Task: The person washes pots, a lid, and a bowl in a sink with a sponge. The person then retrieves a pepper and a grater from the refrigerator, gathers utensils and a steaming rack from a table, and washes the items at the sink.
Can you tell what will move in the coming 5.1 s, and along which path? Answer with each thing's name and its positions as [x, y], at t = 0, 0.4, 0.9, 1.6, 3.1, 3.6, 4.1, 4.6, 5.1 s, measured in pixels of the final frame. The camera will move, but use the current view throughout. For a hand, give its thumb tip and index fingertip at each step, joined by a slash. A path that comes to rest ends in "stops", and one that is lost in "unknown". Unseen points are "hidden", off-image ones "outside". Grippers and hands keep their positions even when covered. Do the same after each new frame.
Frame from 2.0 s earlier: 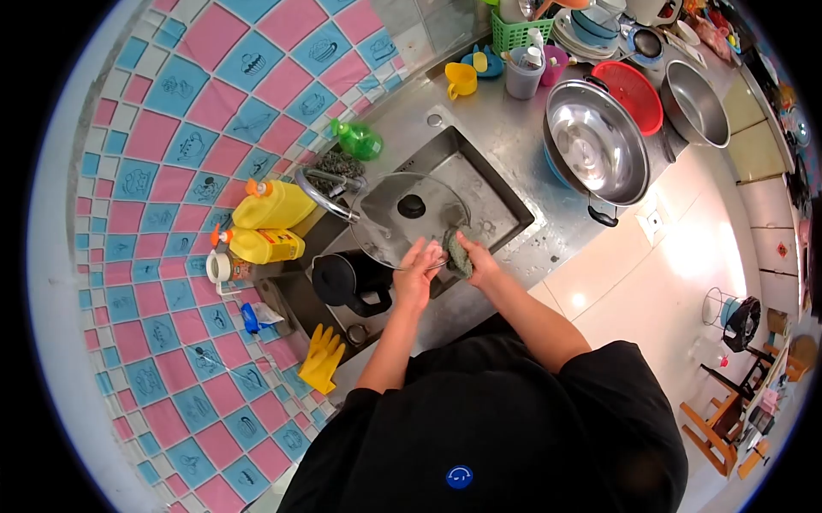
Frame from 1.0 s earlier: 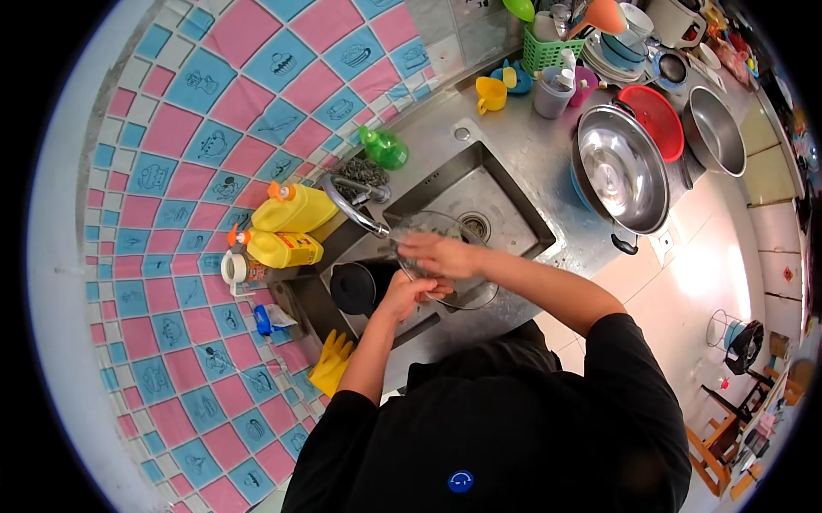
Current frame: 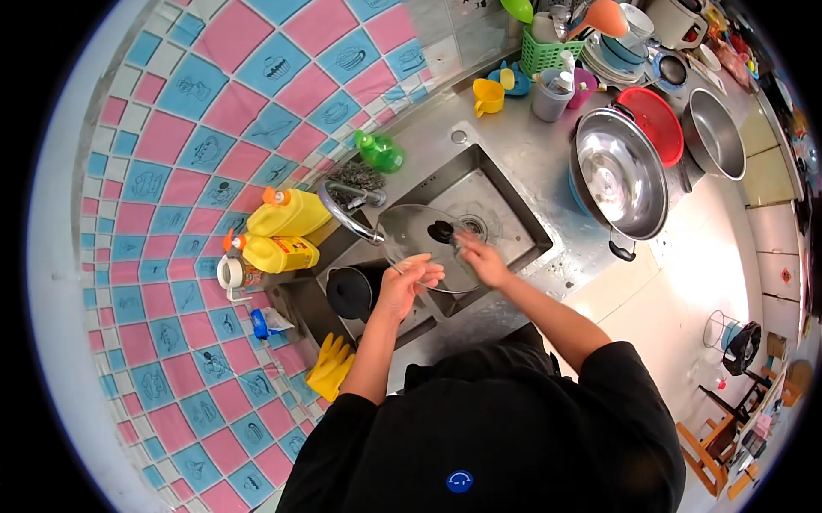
glass lid with black knob: [433, 245] [448, 255] [433, 250] [436, 241] [449, 271] [446, 269] [441, 274] [436, 271] [426, 254]
green scouring cloth: [462, 250] [417, 241] [454, 263] [455, 264] [408, 205] hidden hidden hidden [454, 219]
left hand: [422, 267]/[430, 258] [424, 253]/[445, 263] [403, 256]/[428, 261] [443, 227]/[447, 245] [419, 298]/[413, 261] [408, 289]/[418, 264] [408, 288]/[414, 265] [399, 287]/[407, 261] [400, 268]/[400, 254]
right hand: [463, 253]/[457, 234] [421, 239]/[411, 230] [459, 259]/[449, 249] [454, 278]/[461, 246] [393, 234]/[391, 228] [376, 250]/[384, 245] [399, 205]/[415, 216] [375, 220]/[391, 224] [440, 226]/[451, 210]

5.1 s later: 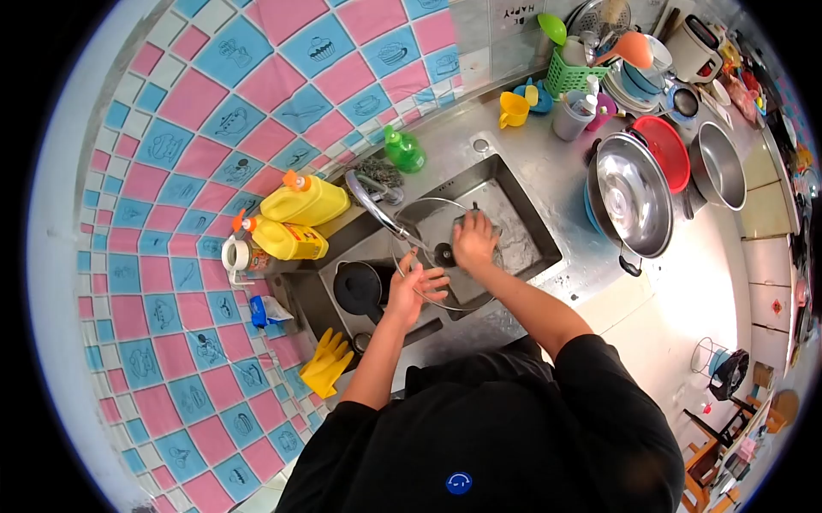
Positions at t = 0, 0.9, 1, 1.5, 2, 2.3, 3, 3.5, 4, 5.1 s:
glass lid with black knob: [446, 254] [465, 255] [461, 252] [456, 241] [463, 241] [470, 234] [449, 252] [430, 244] [500, 238] [525, 188]
green scouring cloth: [471, 223] [431, 219] [439, 228] [481, 274] [511, 274] [514, 265] [514, 259] [512, 265] [510, 270] [612, 244]
left hand: [420, 265]/[418, 252] [420, 251]/[440, 251] [409, 249]/[431, 247] [428, 196]/[438, 214] [518, 242]/[508, 218] [480, 288]/[488, 255] [384, 250]/[386, 241] [403, 270]/[401, 260] [451, 287]/[456, 275] [542, 226]/[554, 211]
right hand: [457, 229]/[469, 214] [421, 249]/[416, 223] [425, 269]/[417, 241] [478, 279]/[475, 261] [510, 247]/[499, 241] [520, 246]/[507, 242] [498, 238]/[484, 240] [453, 262]/[460, 245] [521, 242]/[528, 247] [633, 228]/[617, 217]

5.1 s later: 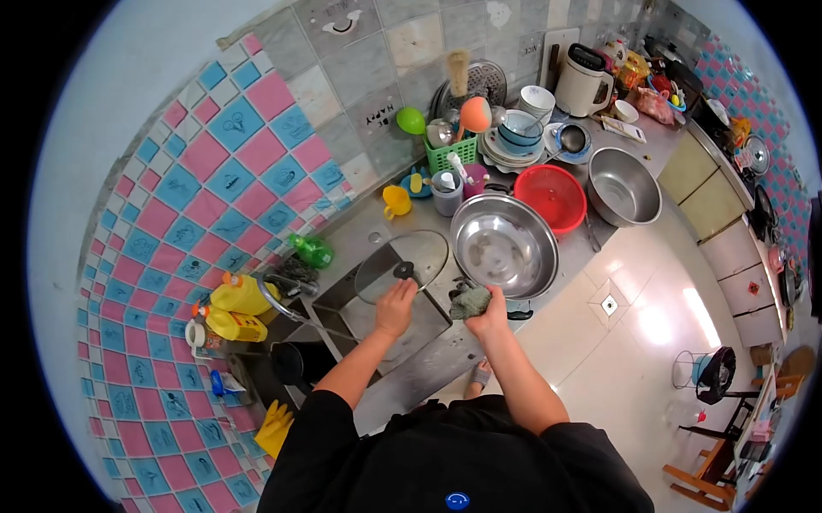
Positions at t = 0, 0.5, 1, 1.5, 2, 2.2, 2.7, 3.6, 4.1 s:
glass lid with black knob: [402, 268] [421, 262] [427, 253] stops
green scouring cloth: [469, 301] [506, 319] [507, 346] [439, 371] [421, 369] [428, 367] [419, 344] [375, 329] [328, 319]
steel pot with black handles: [505, 246] [520, 230] [510, 251] [409, 292] [360, 337] [358, 344] [358, 356] [356, 349] [352, 352]
left hand: [407, 298]/[414, 284] [432, 299]/[440, 285] [442, 294]/[447, 280] [355, 346]/[362, 334] [292, 347]/[319, 350] [281, 352]/[306, 360] [310, 392]/[318, 379] [317, 376]/[315, 366] [317, 383]/[316, 368]
right hand: [487, 282]/[471, 276] [518, 296]/[510, 297] [520, 321]/[511, 322] [435, 346]/[432, 347] [405, 355]/[407, 359] [409, 356]/[413, 359] [400, 334]/[410, 319] [379, 358]/[375, 342] [322, 324]/[330, 316]

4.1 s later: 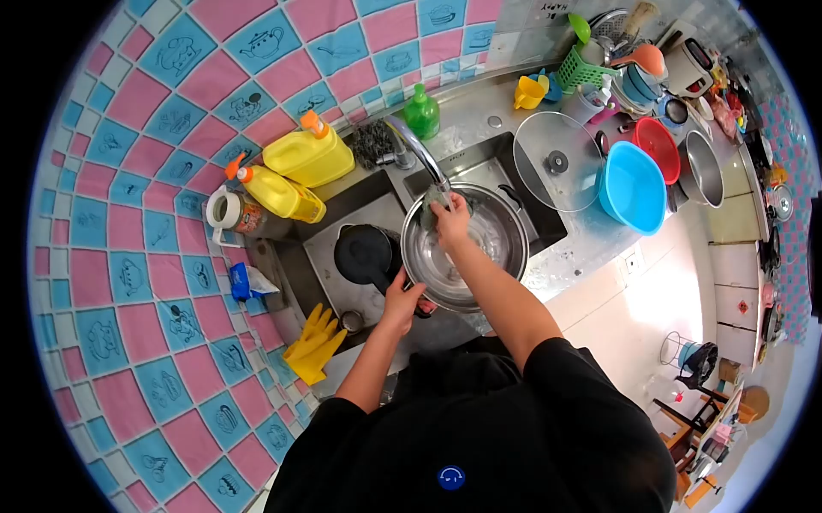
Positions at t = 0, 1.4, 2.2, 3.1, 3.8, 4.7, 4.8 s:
green scouring cloth: [437, 201] [477, 200] hidden [439, 208] [487, 181] [432, 215] [429, 202]
steel pot with black handles: [464, 248] [460, 227] [478, 228] [473, 227] [477, 207] [470, 214] [470, 223]
left hand: [423, 285]/[414, 264] [435, 265]/[432, 258] [446, 264]/[451, 266] [445, 262]/[434, 249] [453, 238]/[423, 207] [445, 245]/[424, 221] [442, 252]/[424, 230]
right hand: [428, 207]/[438, 198] [466, 221]/[466, 214] [421, 235]/[416, 229] [437, 215]/[437, 200] [485, 204]/[479, 190] [427, 229]/[428, 207] [429, 215]/[430, 195]

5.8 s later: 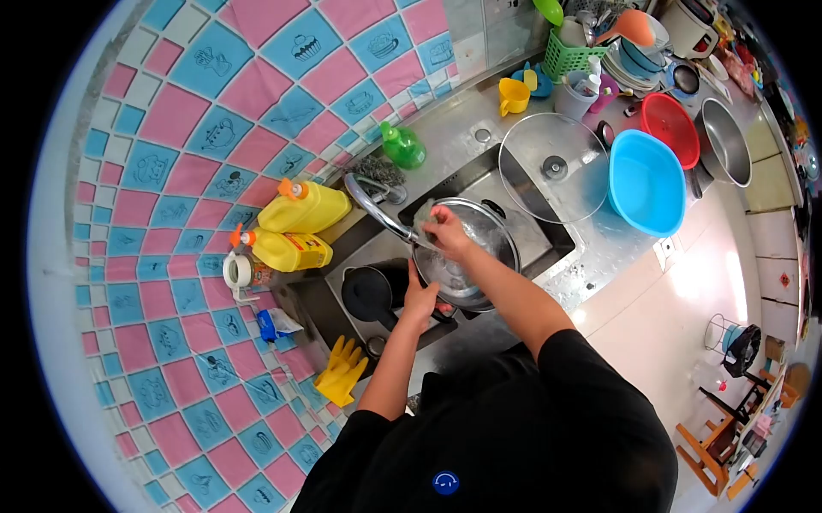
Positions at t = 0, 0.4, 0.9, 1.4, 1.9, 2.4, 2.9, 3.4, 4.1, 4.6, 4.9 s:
green scouring cloth: [425, 219] [498, 228] [425, 241] [487, 243] [481, 256] [472, 273] [474, 221] [472, 235] [459, 246] [443, 201] [481, 230]
steel pot with black handles: [465, 254] [460, 255] [465, 251] [464, 256] [463, 256] [461, 248] [481, 252] [464, 244] [446, 258] [440, 269] [427, 259]
left hand: [436, 285]/[411, 260] [442, 288]/[413, 266] [447, 288]/[413, 258] [442, 294]/[411, 264] [434, 286]/[412, 252] [441, 224]/[427, 228] [460, 257]/[443, 248] [445, 247]/[443, 245] [416, 268]/[408, 269] [405, 293]/[401, 287] [404, 294]/[397, 286]
right hand: [422, 225]/[429, 215] [483, 218]/[498, 215] [425, 250]/[421, 235] [489, 258]/[485, 247] [432, 284]/[426, 293] [469, 285]/[465, 263] [484, 236]/[475, 217] [461, 266]/[459, 249] [463, 250]/[453, 229] [443, 194]/[444, 203] [487, 229]/[480, 230]

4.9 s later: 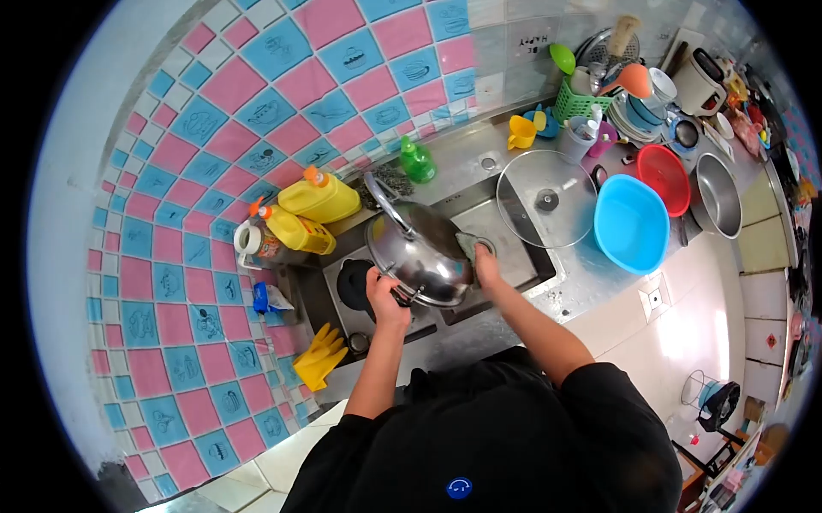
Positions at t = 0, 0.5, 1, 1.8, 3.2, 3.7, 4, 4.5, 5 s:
green scouring cloth: [473, 245] [462, 257] [503, 250] [500, 294] [460, 218] [433, 288] [445, 273] [459, 255] [464, 219]
steel pot with black handles: [420, 254] [444, 244] [449, 261] [438, 246] [425, 243] [436, 244] [434, 248] [448, 247] [456, 254]
left hand: [395, 280]/[390, 272] [435, 283]/[433, 267] [445, 313]/[448, 285] [408, 289]/[403, 278] [396, 287]/[392, 274] [408, 288]/[404, 275] [404, 293]/[401, 280] [417, 288]/[415, 279] [418, 292]/[419, 280]
right hand: [477, 244]/[471, 245] [468, 259]/[479, 240] [503, 212]/[504, 226] [494, 268]/[502, 247] [449, 252]/[459, 237] [431, 295]/[447, 279] [440, 269]/[446, 254] [449, 242]/[446, 238] [441, 217]/[460, 217]

